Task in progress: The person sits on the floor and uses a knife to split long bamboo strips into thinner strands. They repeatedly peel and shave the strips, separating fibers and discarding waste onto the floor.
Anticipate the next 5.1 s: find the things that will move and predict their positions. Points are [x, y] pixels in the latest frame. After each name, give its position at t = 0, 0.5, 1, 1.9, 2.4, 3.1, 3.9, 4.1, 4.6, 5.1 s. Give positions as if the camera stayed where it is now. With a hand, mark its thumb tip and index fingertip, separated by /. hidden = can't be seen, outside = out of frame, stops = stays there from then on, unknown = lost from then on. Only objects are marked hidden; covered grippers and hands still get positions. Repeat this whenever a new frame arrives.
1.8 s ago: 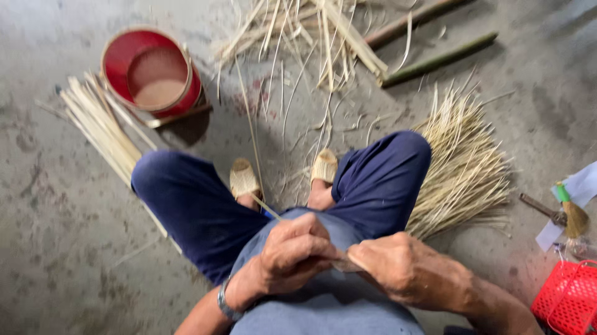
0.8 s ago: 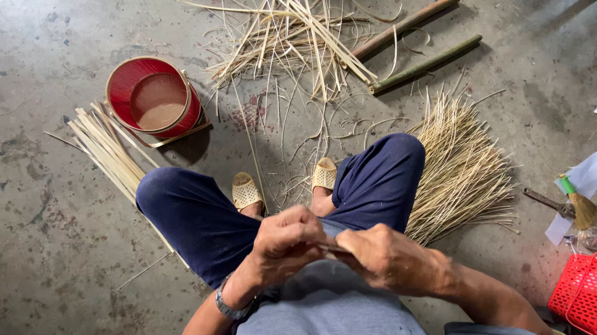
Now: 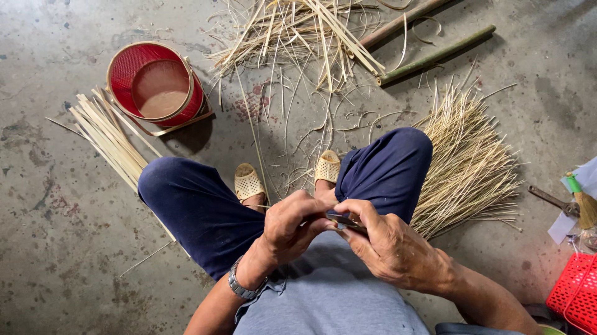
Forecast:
knife with dark blade and wooden handle: [353, 224] [376, 202] [368, 184] [376, 196] [395, 222] [369, 227] [381, 224] [369, 221] [386, 221] [368, 223]
long thin bamboo strip: [298, 214] [315, 194] [308, 185] [334, 170] [359, 211] [374, 226] [392, 223] [398, 223] [407, 221] [392, 219]
left hand: [335, 225]/[328, 206] [327, 193]/[325, 183] [328, 181]/[328, 174] [323, 177]/[323, 168] [321, 204]/[322, 193] [340, 218]/[342, 207] [327, 220]/[329, 209] [343, 221]/[347, 207] [324, 219]/[324, 209] [341, 224]/[342, 211]
right hand: [346, 236]/[342, 206] [360, 211]/[353, 188] [354, 185]/[351, 163] [347, 177]/[338, 162] [375, 225]/[367, 215] [364, 225]/[356, 218] [368, 231]/[364, 217] [362, 231]/[360, 215] [372, 226]/[367, 214] [358, 228]/[353, 214]

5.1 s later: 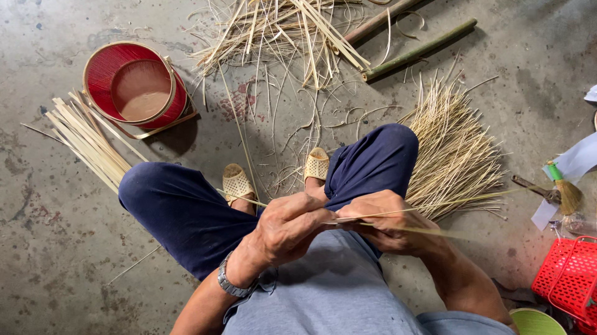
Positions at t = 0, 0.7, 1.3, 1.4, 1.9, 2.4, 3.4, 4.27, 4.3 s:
knife with dark blade and wooden handle: [359, 222] [366, 218] [363, 213] [366, 209] [372, 195] [305, 184] [327, 179] [306, 176] [306, 175]
long thin bamboo strip: [382, 218] [394, 215] [394, 219] [403, 215] [410, 179] [376, 103] [366, 83] [350, 92] [347, 94]
left hand: [332, 225]/[331, 212] [314, 223]/[314, 212] [328, 221]/[331, 208] [328, 219]/[331, 205] [323, 203]/[322, 191] [267, 183]/[263, 179] [262, 178]/[253, 168] [243, 182]/[243, 179] [239, 183]/[239, 179]
right hand: [349, 228]/[343, 214] [350, 224]/[346, 213] [351, 219]/[338, 200] [353, 218]/[337, 195] [355, 191]/[343, 173] [280, 167]/[271, 162] [316, 155]/[297, 147] [288, 151]/[286, 151] [286, 150]/[284, 151]

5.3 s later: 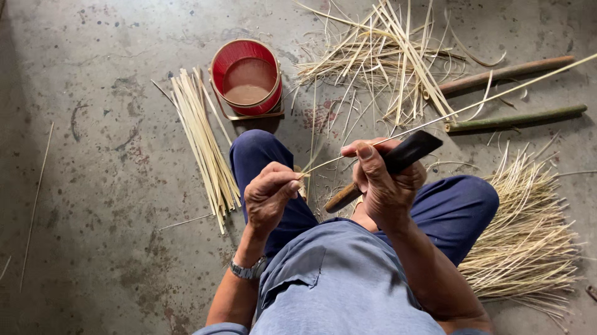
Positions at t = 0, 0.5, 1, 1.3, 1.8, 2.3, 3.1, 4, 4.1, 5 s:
knife with dark blade and wooden handle: [382, 171] [365, 169] [327, 179] [322, 178] [324, 175] [317, 180] [322, 179] [333, 181] [335, 181] [344, 188]
long thin bamboo strip: [420, 128] [376, 133] [303, 163] [288, 168] [275, 162] [277, 163] [275, 178] [297, 172] [297, 172] [319, 136]
left hand: [297, 186]/[299, 179] [261, 173]/[267, 168] [282, 191]/[284, 181] [272, 195]/[274, 189] [262, 189]/[268, 185] [267, 185]/[271, 185] [251, 185]/[260, 181] [288, 185]/[289, 191] [285, 181]/[288, 187] [317, 161]/[320, 156]
right hand: [366, 145]/[360, 146] [359, 141]/[357, 145] [300, 173]/[298, 173] [295, 170]/[291, 171] [301, 166]/[295, 167] [293, 173]/[287, 173] [301, 165]/[295, 169] [313, 167]/[307, 173] [314, 166]/[308, 173] [319, 176]/[316, 170]

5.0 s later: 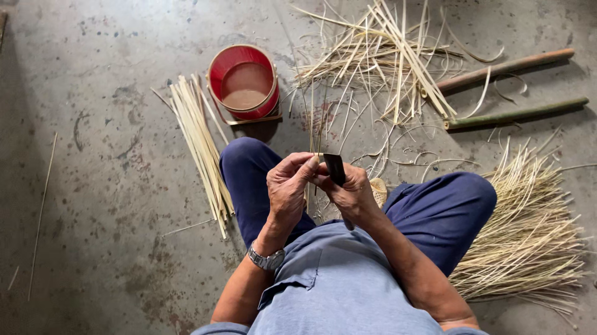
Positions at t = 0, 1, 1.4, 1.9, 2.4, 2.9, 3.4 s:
knife with dark blade and wooden handle: [340, 188] [345, 186] [339, 188] [359, 179] [385, 187] [512, 251] [435, 271]
long thin bamboo strip: [313, 138] [321, 135] [294, 137] [300, 125] [357, 105] [312, 163] [268, 161]
thin split bamboo strand: hidden hidden [327, 119] [342, 129] [371, 133] outside hidden
left hand: [312, 162]/[315, 157] [317, 166]/[317, 158] [305, 162]/[304, 159] [309, 151]/[311, 148] [351, 155]/[354, 144] [309, 168]/[312, 164] [260, 163]/[263, 160]
right hand: [315, 177]/[312, 171] [323, 170]/[322, 173] [318, 173]/[316, 177] [339, 158]/[335, 160] [367, 167]/[365, 169] [521, 218]/[527, 221] [442, 245]/[442, 247]

